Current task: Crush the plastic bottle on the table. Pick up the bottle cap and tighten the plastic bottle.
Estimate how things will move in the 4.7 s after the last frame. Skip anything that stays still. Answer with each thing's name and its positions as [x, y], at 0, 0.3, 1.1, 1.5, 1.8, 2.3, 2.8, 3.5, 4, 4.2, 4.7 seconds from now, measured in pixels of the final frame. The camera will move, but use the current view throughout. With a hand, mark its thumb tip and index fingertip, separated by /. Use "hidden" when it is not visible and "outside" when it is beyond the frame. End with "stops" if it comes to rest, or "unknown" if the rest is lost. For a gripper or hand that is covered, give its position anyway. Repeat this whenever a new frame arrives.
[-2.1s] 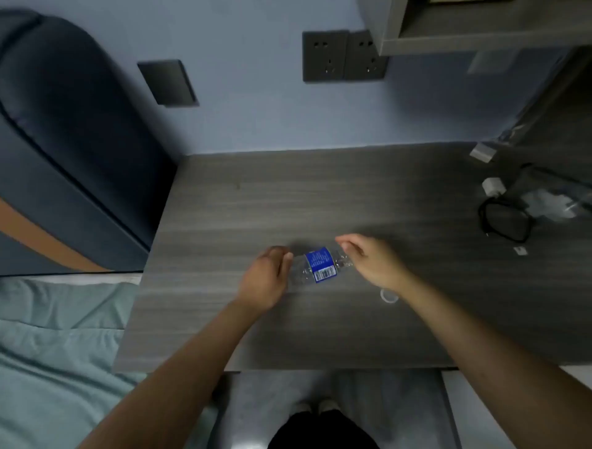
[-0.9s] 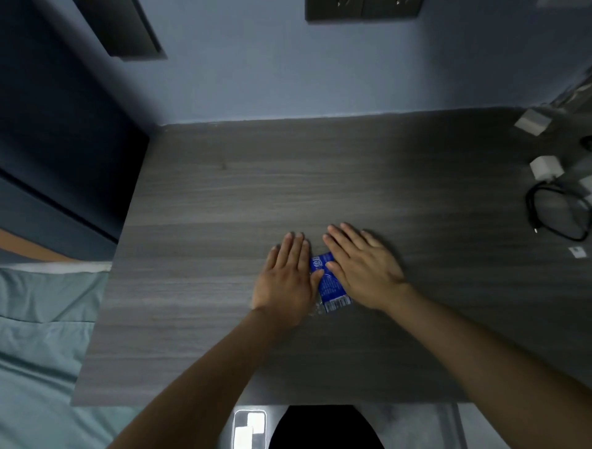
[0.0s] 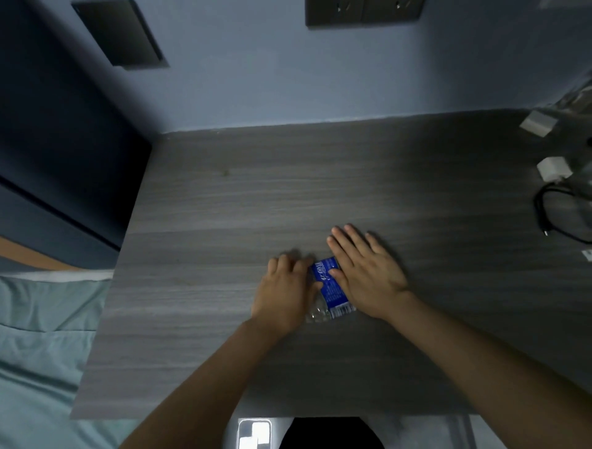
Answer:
clear plastic bottle with blue label: [329, 289] [326, 287] [322, 284] [311, 263] [300, 255] [281, 251] [279, 248] [274, 260] [272, 265] [268, 271] [273, 275]
white bottle cap: [420, 318] [420, 318] [420, 318] [420, 318] [422, 316] [384, 322] [366, 321] [372, 334] [366, 345] [371, 333] [372, 346]
left hand: [319, 279]/[310, 252] [319, 288]/[320, 258] [312, 295]/[307, 293] [307, 277]/[305, 281] [305, 275]/[308, 277] [302, 269]/[305, 270] [312, 270]/[313, 262] [310, 276]/[308, 269] [307, 279]/[305, 274] [306, 282]/[304, 280] [306, 285]/[305, 283]
right hand: [329, 266]/[329, 231] [330, 266]/[331, 232] [345, 246]/[344, 215] [392, 308]/[409, 276] [403, 317]/[410, 298] [364, 331]/[372, 308] [346, 334]/[351, 293] [359, 326]/[362, 319] [358, 329]/[364, 330] [353, 340]/[368, 324] [366, 316]/[360, 334]

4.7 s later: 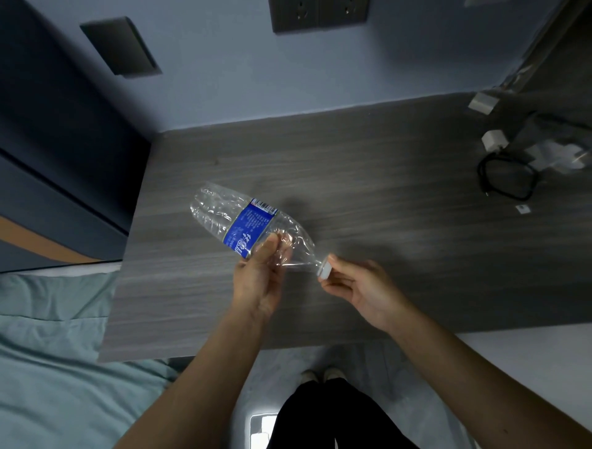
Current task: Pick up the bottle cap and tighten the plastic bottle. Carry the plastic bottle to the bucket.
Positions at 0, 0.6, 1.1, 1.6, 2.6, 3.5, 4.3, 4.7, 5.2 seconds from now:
clear plastic bottle with blue label: [253, 230] [247, 233] [247, 239] [295, 279] outside outside hidden hidden hidden
white bottle cap: [325, 269] [317, 269] [313, 285] [280, 395] hidden hidden hidden hidden hidden
left hand: [280, 238]/[278, 234] [275, 239]/[272, 236] [272, 247]/[272, 244] [292, 294]/[294, 298] outside outside unknown
right hand: [326, 257]/[320, 267] [320, 253]/[315, 265] [317, 266]/[313, 276] [389, 335]/[377, 337] outside outside unknown

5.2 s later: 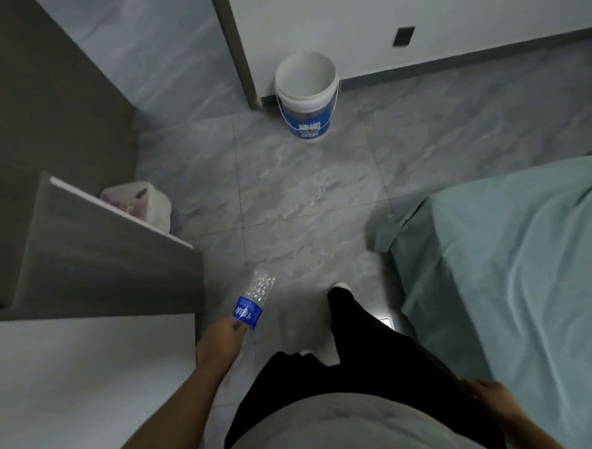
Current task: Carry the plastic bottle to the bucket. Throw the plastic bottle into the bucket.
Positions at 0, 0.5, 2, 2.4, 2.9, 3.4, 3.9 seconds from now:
clear plastic bottle with blue label: [248, 311] [251, 240] [264, 40] [290, 60] [303, 97] [310, 117] [308, 119]
white bottle cap: hidden hidden hidden [283, 73] [300, 110] hidden hidden
left hand: [245, 326]/[240, 332] [251, 247]/[249, 260] [263, 42]/[262, 49] [290, 59]/[286, 67] [301, 99]/[302, 100] [305, 119]/[306, 120] [303, 120]/[298, 122]
right hand: [467, 386]/[461, 391] [431, 196]/[425, 203] [354, 26]/[351, 37] [335, 51]/[336, 57] [332, 65]/[331, 68] [332, 63]/[327, 61] [334, 64]/[331, 65]

